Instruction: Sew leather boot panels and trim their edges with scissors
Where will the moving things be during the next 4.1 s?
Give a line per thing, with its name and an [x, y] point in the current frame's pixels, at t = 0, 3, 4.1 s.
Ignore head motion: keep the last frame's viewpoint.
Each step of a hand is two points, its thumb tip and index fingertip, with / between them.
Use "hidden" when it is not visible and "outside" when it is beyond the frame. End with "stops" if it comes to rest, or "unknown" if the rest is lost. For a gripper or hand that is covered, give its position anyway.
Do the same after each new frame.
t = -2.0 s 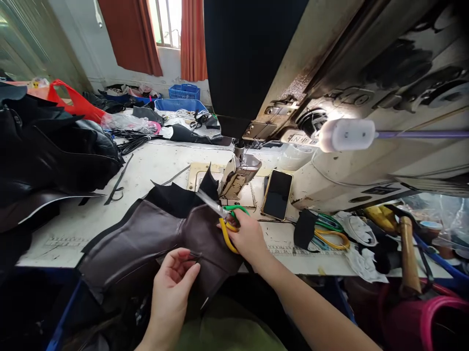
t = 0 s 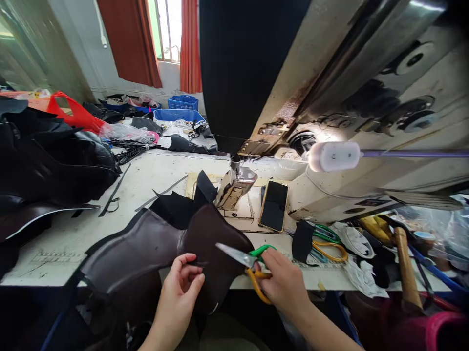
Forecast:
scissors with green and yellow handles: [251, 263] [279, 250] [279, 250]
dark leather boot panel: [172, 249] [113, 282] [117, 308]
left hand: [201, 271]/[195, 257] [131, 318]/[143, 301] [50, 315]/[84, 317]
right hand: [263, 263]/[264, 271] [183, 236]/[128, 262] unknown

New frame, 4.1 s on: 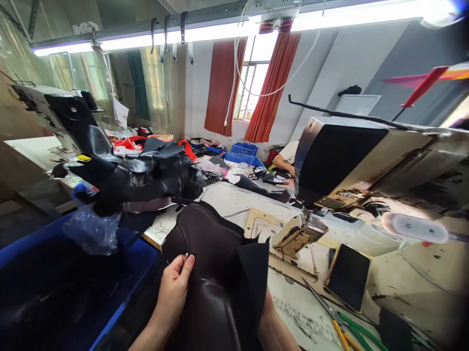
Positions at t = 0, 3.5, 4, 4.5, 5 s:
dark leather boot panel: [216, 273] [197, 240] [184, 249] [194, 268] [284, 263]

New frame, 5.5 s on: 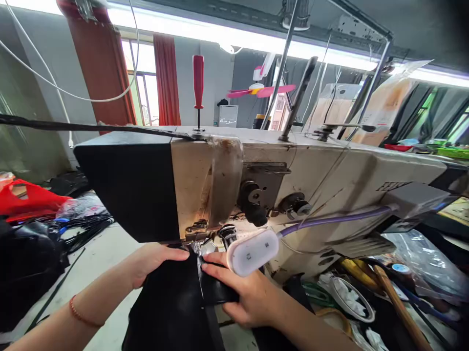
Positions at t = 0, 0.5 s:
dark leather boot panel: [176, 302] [181, 291]
left hand: [190, 255]/[192, 249] [189, 251]/[189, 259]
right hand: [233, 300]/[203, 269] [228, 292]/[204, 266]

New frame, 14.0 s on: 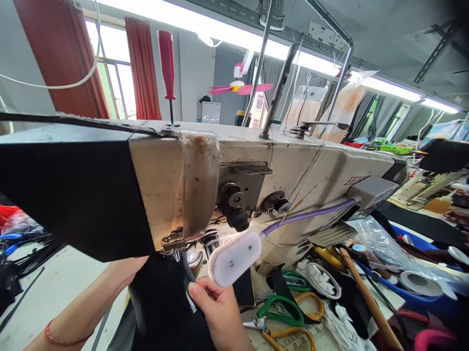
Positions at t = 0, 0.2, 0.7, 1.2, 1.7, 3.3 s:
dark leather boot panel: [163, 304] [161, 304] [169, 309] [154, 287] [148, 288] [126, 321]
right hand: [190, 286]/[188, 304] [189, 281]/[186, 295] [188, 293]/[189, 314] [185, 282]/[185, 304] [182, 276]/[179, 295] [179, 295]/[178, 280]

